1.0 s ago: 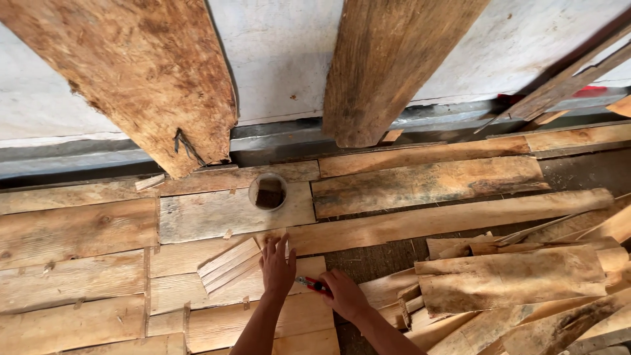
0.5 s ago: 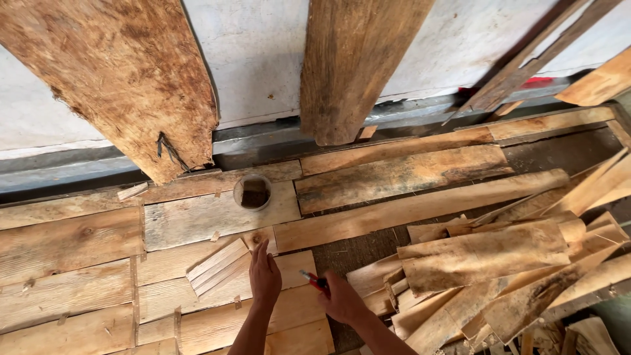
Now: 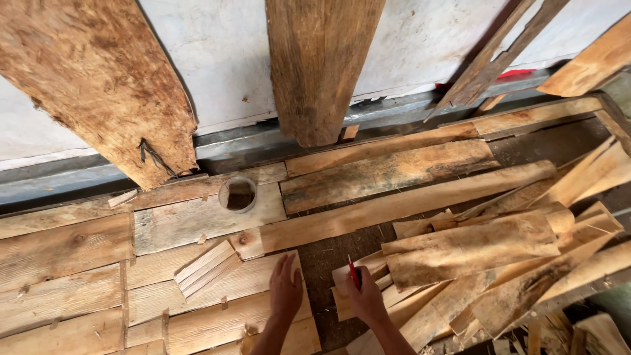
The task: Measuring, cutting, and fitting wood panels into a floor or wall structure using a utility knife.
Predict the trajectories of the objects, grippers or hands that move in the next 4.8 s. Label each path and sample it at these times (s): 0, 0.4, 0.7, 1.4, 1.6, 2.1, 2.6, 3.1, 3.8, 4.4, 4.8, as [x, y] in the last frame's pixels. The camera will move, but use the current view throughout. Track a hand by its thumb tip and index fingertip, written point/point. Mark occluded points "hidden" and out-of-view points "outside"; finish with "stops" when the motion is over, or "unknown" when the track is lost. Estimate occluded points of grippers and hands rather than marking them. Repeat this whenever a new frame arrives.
red utility knife: [354, 274] [393, 234] [408, 212] [383, 177] [371, 175] [369, 179] [366, 187] [374, 191] [390, 212] stops
long pale wood strip: [404, 205] [404, 205] [404, 205] [404, 205] [404, 205] [404, 205] [404, 205] [404, 205] [419, 211] [421, 205] [420, 205]
left hand: [297, 268]/[292, 253] [348, 256]/[341, 242] [358, 240]/[352, 225] [358, 197]/[343, 179] [359, 199]/[344, 181] [360, 200]/[345, 181] [358, 199]/[346, 180] [356, 202]/[346, 183] [360, 205]/[346, 182] [368, 210]/[345, 182] [366, 209]/[346, 182]
right hand: [346, 276]/[353, 276] [387, 237]/[385, 242] [400, 207]/[396, 212] [380, 179]/[382, 166] [369, 176]/[370, 161] [367, 180]/[366, 163] [366, 189]/[366, 174] [373, 191]/[372, 183] [392, 227]/[382, 201] stops

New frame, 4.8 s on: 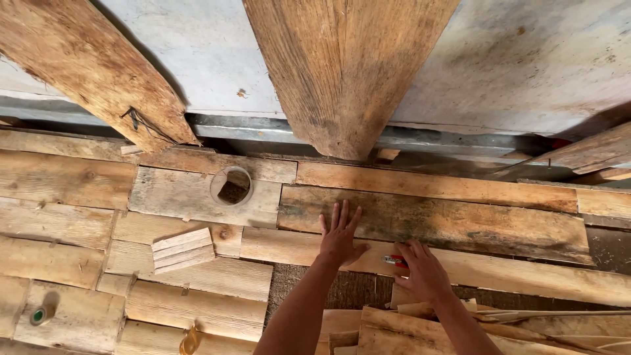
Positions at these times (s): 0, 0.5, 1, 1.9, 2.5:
red utility knife: [397, 261] [395, 260] [395, 261] [411, 251] [410, 246]
left hand: [370, 248]/[360, 207] [369, 247]/[360, 206] [366, 245]/[360, 207] [367, 245]/[360, 207] [328, 236]/[309, 205]
right hand: [394, 277]/[397, 242] [394, 276]/[398, 242] [393, 275]/[397, 241] [396, 256]/[420, 226] [396, 254]/[416, 225]

